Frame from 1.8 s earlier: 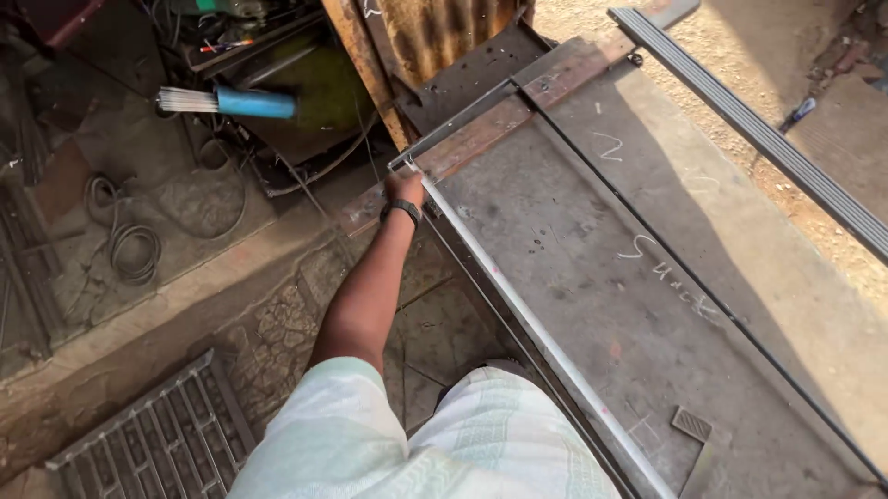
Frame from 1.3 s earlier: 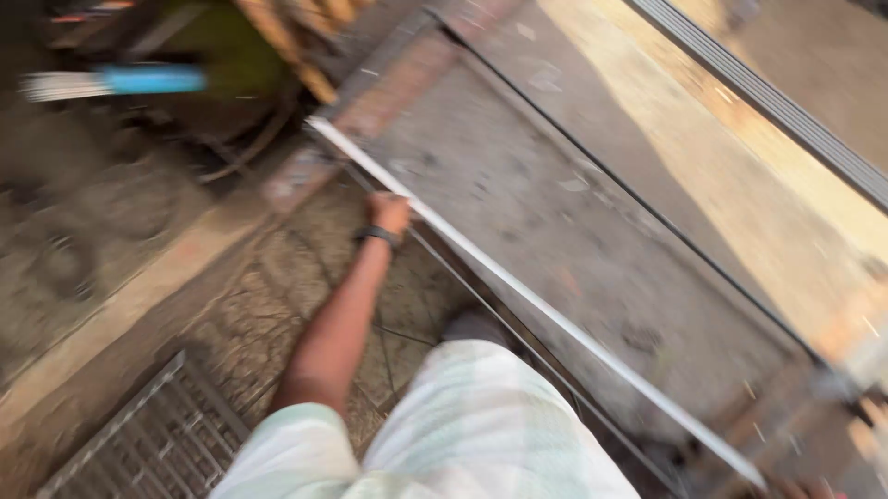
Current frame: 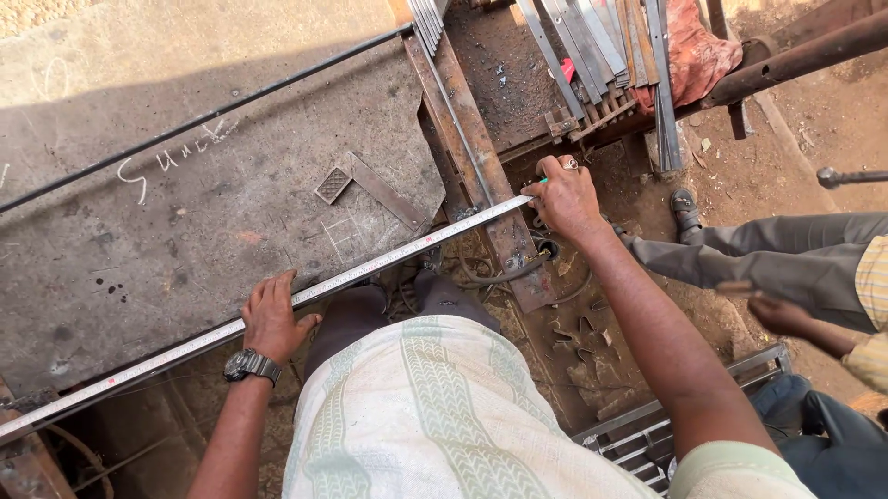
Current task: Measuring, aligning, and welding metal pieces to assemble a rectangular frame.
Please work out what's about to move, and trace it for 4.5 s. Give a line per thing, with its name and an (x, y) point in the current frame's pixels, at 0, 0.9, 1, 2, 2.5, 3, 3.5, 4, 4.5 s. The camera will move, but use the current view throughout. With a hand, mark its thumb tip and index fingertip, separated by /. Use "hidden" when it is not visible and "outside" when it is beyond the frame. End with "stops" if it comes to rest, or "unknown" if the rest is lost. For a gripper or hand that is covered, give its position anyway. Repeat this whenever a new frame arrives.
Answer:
tape measure: (284, 305) (281, 303) (280, 304) (291, 225) (276, 135) (180, 167) (189, 174) (301, 215) (296, 293)
left hand: (318, 320)/(291, 270) (299, 315)/(271, 278) (299, 314)/(271, 279) (264, 294)/(198, 285) (261, 392)/(198, 402) (274, 466)/(218, 485) unknown
right hand: (535, 201)/(526, 196) (539, 198)/(531, 193) (541, 197)/(533, 192) (523, 149)/(519, 137) (504, 51)/(504, 35) (470, 45)/(465, 33) (474, 56)/(470, 44) (520, 125)/(519, 113) (520, 173)/(512, 162)

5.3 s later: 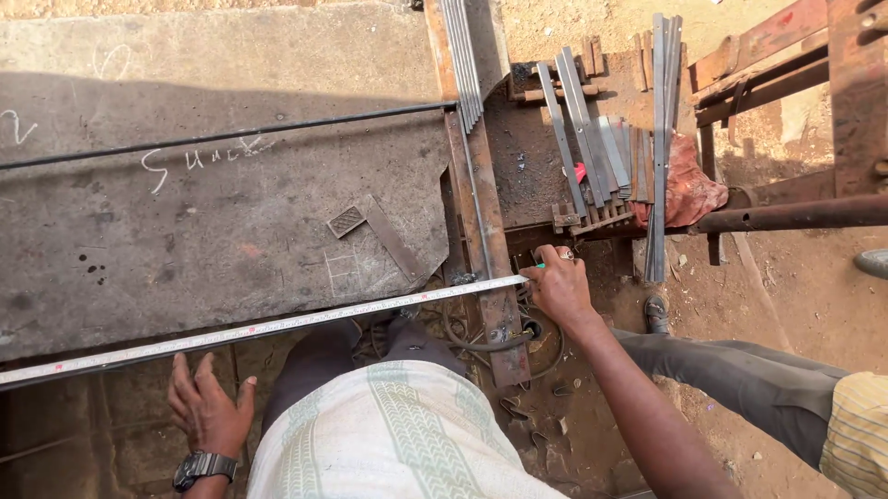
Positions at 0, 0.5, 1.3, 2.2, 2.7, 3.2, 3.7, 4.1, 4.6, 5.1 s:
tape measure: (271, 327) (264, 321) (516, 248) (501, 237) (503, 233) (502, 230) (502, 228) (501, 229) (553, 223) (583, 264)
left hand: (252, 382)/(206, 356) (236, 354)/(229, 353) (434, 281)/(442, 250) (483, 308)/(531, 245) (485, 307)/(530, 244) (484, 308)/(530, 244) (486, 308)/(529, 243) (485, 307)/(528, 244) (496, 277)/(546, 237) (487, 301)/(534, 244)
right hand: (534, 284)/(525, 274) (532, 289)/(526, 276) (536, 361)/(546, 352) (522, 365)/(535, 359) (528, 368)/(537, 359) (526, 366)/(537, 357) (527, 364)/(537, 356) (526, 363)/(536, 355) (537, 336)/(548, 333) (578, 254)/(597, 247)

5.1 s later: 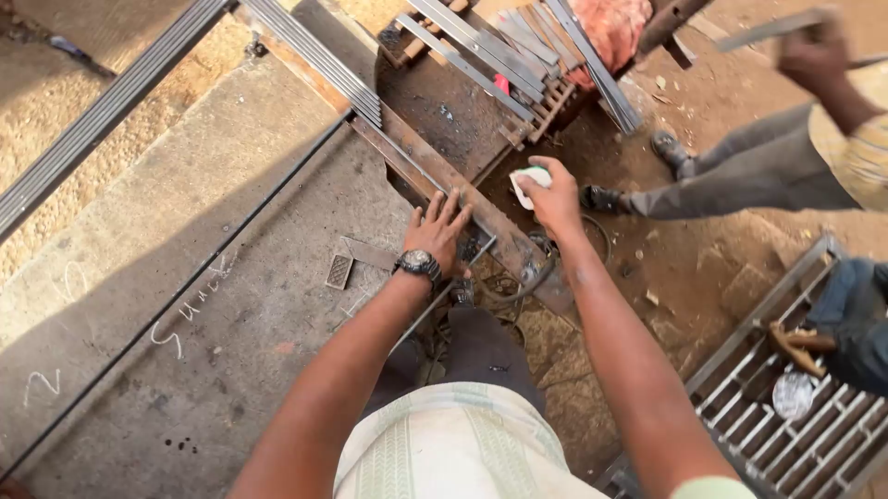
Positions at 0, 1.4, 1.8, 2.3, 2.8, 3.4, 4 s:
tape measure: (530, 184) (475, 139) stops
blue welding electrode holder: hidden (654, 252) (603, 360) (523, 349) stops
left hand: (467, 280)/(471, 202) (466, 276)/(464, 200) (469, 285)/(467, 207) (466, 287)/(463, 208) (466, 287)/(460, 205) (462, 272)/(462, 207) (466, 262)/(466, 201)
right hand: (518, 178)/(531, 159) (636, 259)/(656, 240) (557, 391)/(590, 360) (477, 394)/(546, 346) stops

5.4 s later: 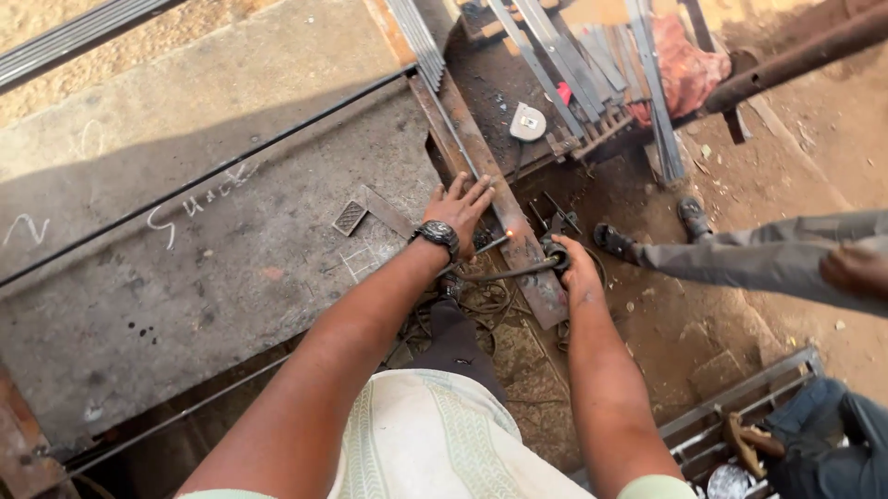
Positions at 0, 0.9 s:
rectangular frame of thin metal rods: (271, 366) (300, 366)
left hand: (468, 264)/(489, 187) (216, 409)/(227, 395)
right hand: (554, 233)/(550, 236) (470, 232)/(463, 238)

